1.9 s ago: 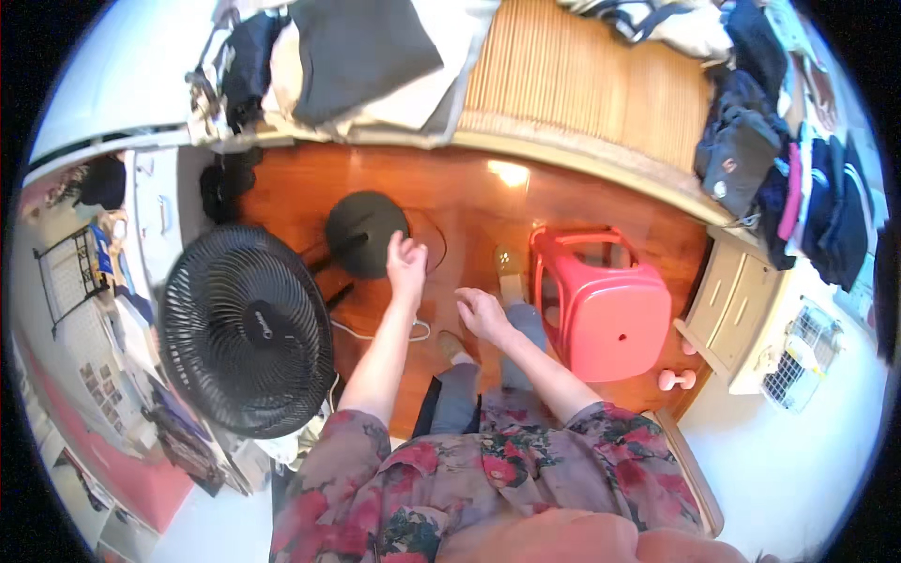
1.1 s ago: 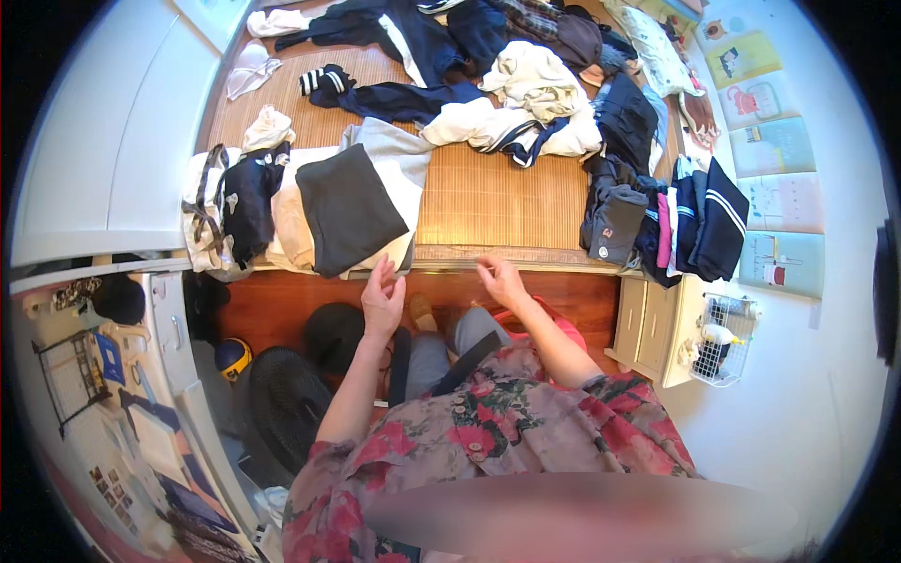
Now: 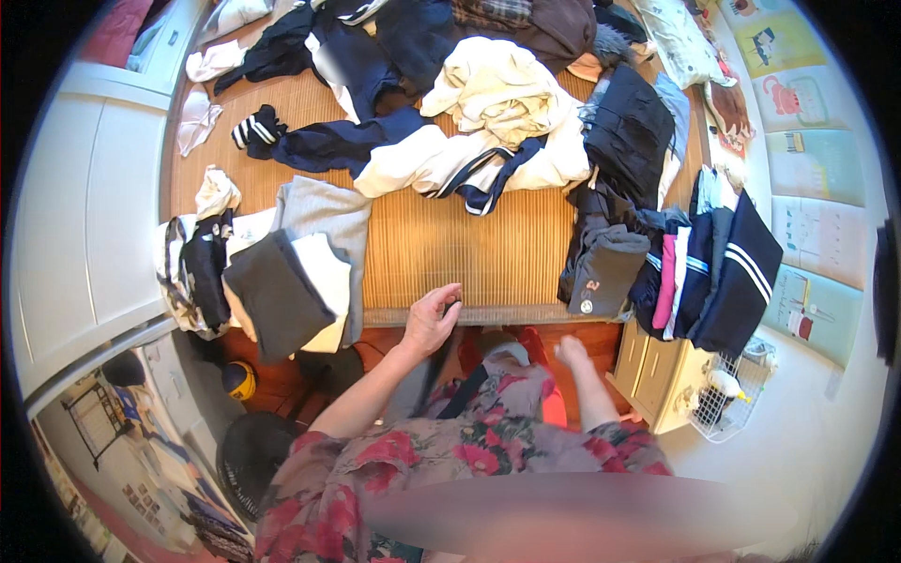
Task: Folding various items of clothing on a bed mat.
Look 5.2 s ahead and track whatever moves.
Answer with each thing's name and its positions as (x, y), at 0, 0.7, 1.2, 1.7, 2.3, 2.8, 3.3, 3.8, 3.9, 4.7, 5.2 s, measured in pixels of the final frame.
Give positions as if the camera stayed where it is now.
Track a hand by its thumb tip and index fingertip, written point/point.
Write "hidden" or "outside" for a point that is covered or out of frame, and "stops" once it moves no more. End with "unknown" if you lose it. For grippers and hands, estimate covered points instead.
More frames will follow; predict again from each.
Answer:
cream knit cardigan: (498, 89) (498, 89) (498, 89) (476, 129) (494, 177) (461, 254) (466, 250) (505, 303) (506, 305) (470, 193) (471, 222)
navy and white track jacket: (448, 162) (448, 162) (464, 188) (440, 205) (433, 231) (535, 334) stops
red plastic stool: (542, 380) (507, 377) (473, 338) (473, 338) hidden hidden hidden hidden hidden hidden hidden
left hand: (458, 305)/(457, 285) (488, 203)/(489, 171) (465, 233)/(472, 220) (442, 244)/(444, 235) (460, 259)/(452, 230) (398, 266)/(397, 250) (269, 238)/(271, 217) (247, 333)/(246, 301) (250, 346)/(243, 311) (397, 257)/(376, 250) (420, 271)/(411, 256)
right hand: (554, 347)/(561, 346) (505, 392)/(507, 392) (560, 273)/(560, 265) (485, 175)/(494, 156) (550, 184)/(540, 177) (525, 258)/(525, 259) (731, 262)/(716, 241) (782, 324)/(774, 300) (792, 328)/(787, 302) (555, 214)/(574, 196) (572, 245)/(584, 238)

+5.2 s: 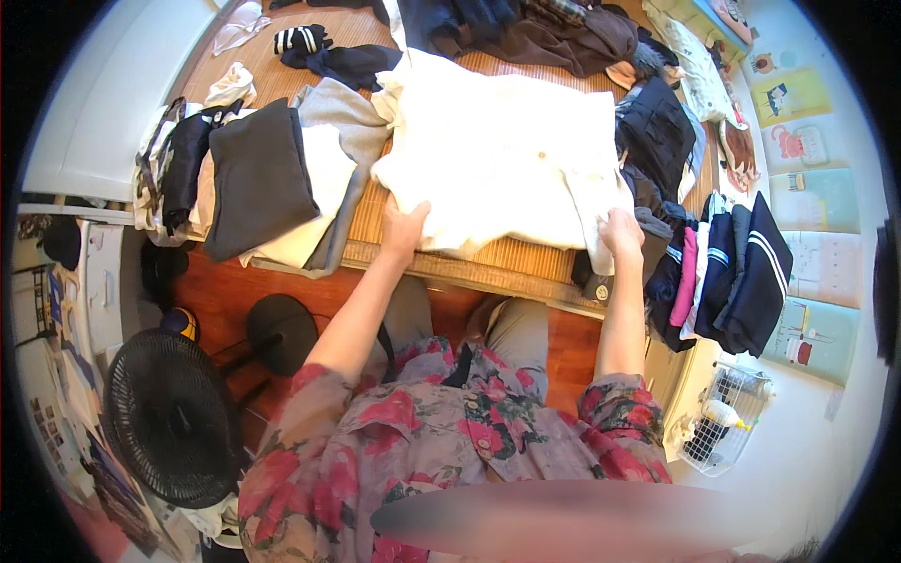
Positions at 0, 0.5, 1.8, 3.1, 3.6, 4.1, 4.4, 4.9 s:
cream knit cardigan: (500, 158) (514, 172) (544, 202) (520, 223) (566, 204) (506, 205) (493, 215) (495, 232)
left hand: (428, 204)/(420, 189) (421, 236)/(434, 231) (505, 210)/(530, 208) (467, 279)/(432, 241) (437, 155)/(435, 137) (459, 241)/(474, 240) (433, 234)/(456, 226) (419, 250)/(452, 241)
right hand: (594, 216)/(605, 213) (464, 179)/(466, 172) (590, 260)/(580, 244) (605, 225)/(594, 210) (685, 225)/(680, 196) (523, 267)/(517, 246) (493, 318)/(483, 298) (568, 347)/(557, 329)

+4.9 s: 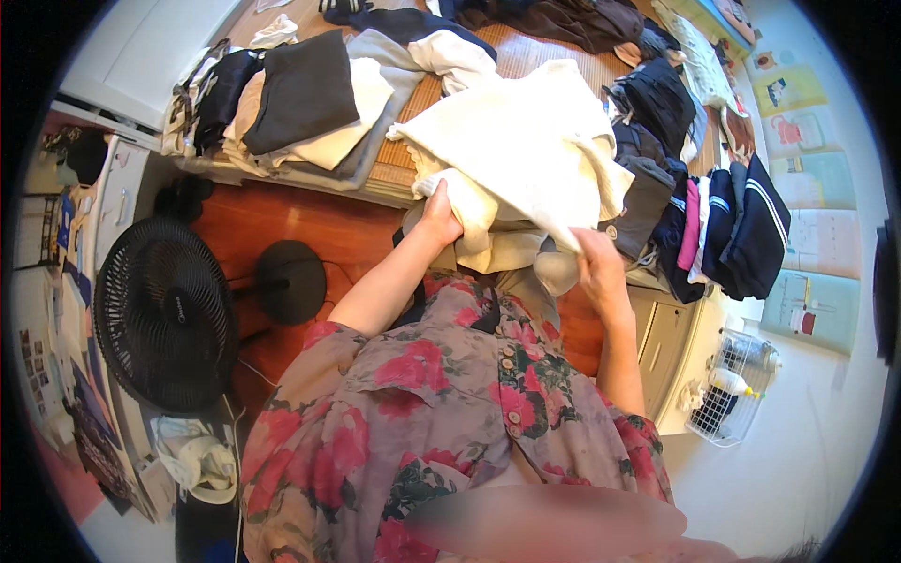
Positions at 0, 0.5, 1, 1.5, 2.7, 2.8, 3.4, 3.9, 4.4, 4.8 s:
cream knit cardigan: (518, 152) (532, 164) (558, 153) (563, 151) (575, 168) (579, 171) (589, 93) (549, 71) (515, 142) (518, 146)
left hand: (446, 172)/(476, 170) (498, 165)/(512, 162) (516, 148)/(526, 140) (530, 150)/(541, 141) (472, 147)/(484, 142) (459, 154)/(473, 150) (474, 3)/outside (433, 53)/(429, 32) (413, 185)/(400, 184) (467, 202)/(466, 167)
right hand: (586, 252)/(576, 231) (551, 286)/(548, 268) (530, 214)/(552, 193) (534, 208)/(566, 192) (674, 242)/(692, 235) (687, 260)/(707, 252) (750, 183)/(754, 174) (721, 200)/(724, 182) (645, 250)/(646, 245) (633, 241)/(626, 243)

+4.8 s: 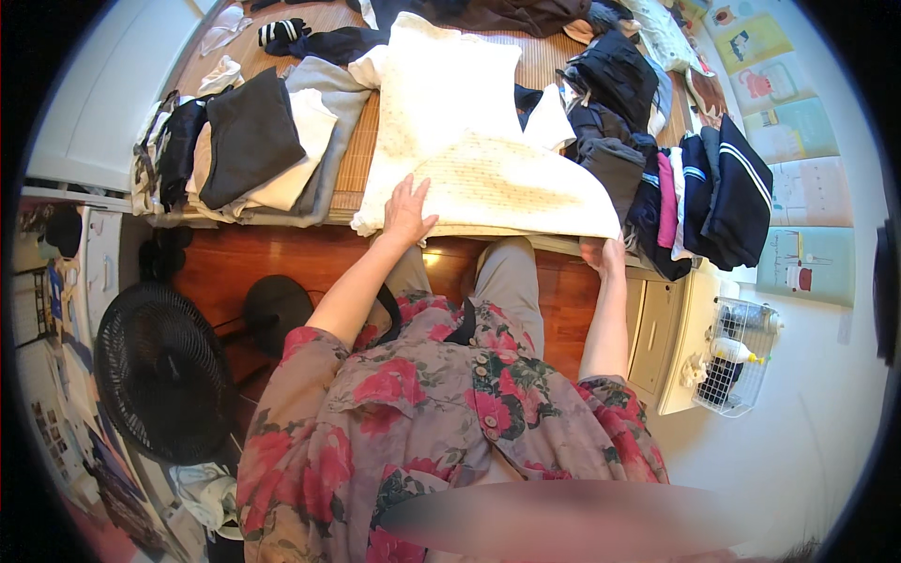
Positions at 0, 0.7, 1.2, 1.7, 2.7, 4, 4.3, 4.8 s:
cream knit cardigan: (472, 148) (485, 150) (477, 146) (469, 128) (459, 125) (462, 132) stops
left hand: (429, 215)/(422, 180) (444, 226)/(454, 207) (465, 209)/(467, 204) (405, 153)/(393, 145) (350, 68)/(356, 67) (437, 185)/(451, 161) (441, 207)/(459, 179) (468, 206)/(481, 181)
right hand: (607, 223)/(601, 225) (625, 237)/(637, 227) (627, 231)/(636, 221) (603, 92)/(613, 78) (582, 120)/(575, 113) (543, 189)/(549, 178) (635, 215)/(630, 223) (646, 173)/(635, 158)

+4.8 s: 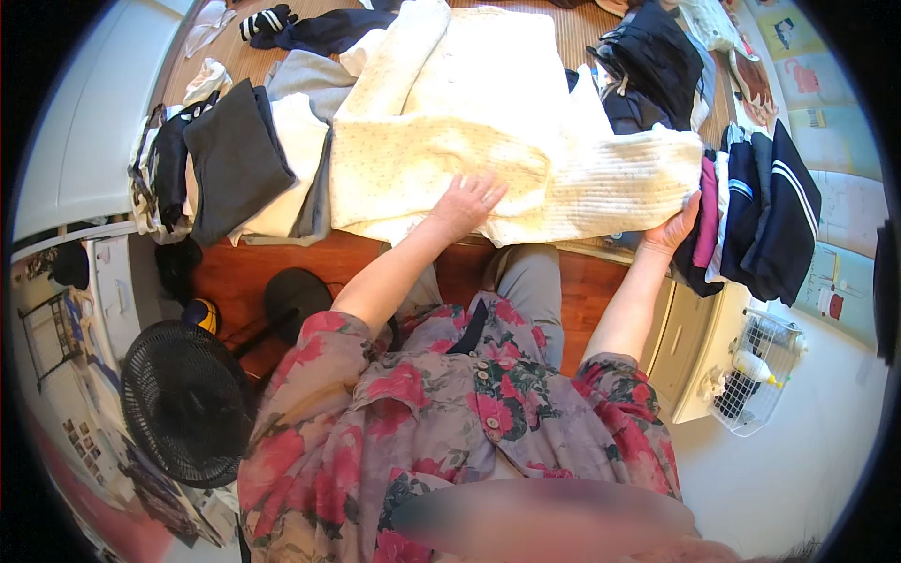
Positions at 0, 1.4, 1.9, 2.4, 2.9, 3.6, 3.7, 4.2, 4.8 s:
cream knit cardigan: (486, 134) (446, 128) (446, 128) (453, 133) stops
left hand: (487, 211)/(501, 184) (441, 158)/(454, 159) (434, 144)/(437, 137) (464, 205)/(476, 174) (447, 181)/(447, 144) (445, 183)/(435, 190) (439, 181)/(430, 189) (375, 130)/(337, 119) (363, 165)/(354, 155)
right hand: (689, 190)/(678, 166) (476, 157)/(476, 147) (522, 122)/(519, 109) (553, 171)/(556, 159) (567, 182)/(569, 170) (534, 201)/(547, 193) (546, 193)/(568, 186) (532, 169)/(557, 163) (568, 164)/(569, 154)

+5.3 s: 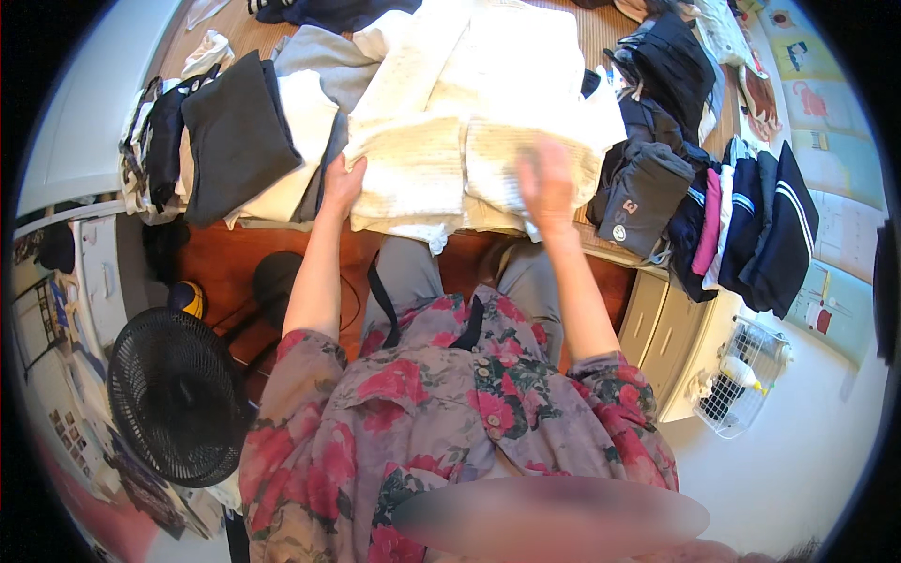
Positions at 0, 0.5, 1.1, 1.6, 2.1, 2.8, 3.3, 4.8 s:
cream knit cardigan: (473, 120) (488, 120) (518, 123) (514, 124) (539, 118) (515, 130) (528, 132) (535, 88)
left hand: (366, 158)/(363, 148) (392, 145)/(389, 121) (527, 173)/(526, 151) (527, 60)/(537, 53) (574, 26)/(578, 23) (505, 37)/(499, 15) (462, 179)/(442, 150) (481, 65)/(492, 76)
right hand: (525, 164)/(540, 140) (470, 166)/(471, 147) (564, 179)/(565, 166) (551, 189)/(554, 172) (556, 192)/(553, 180) (562, 184)/(565, 168) (562, 198)/(587, 189) (577, 121)/(605, 111)

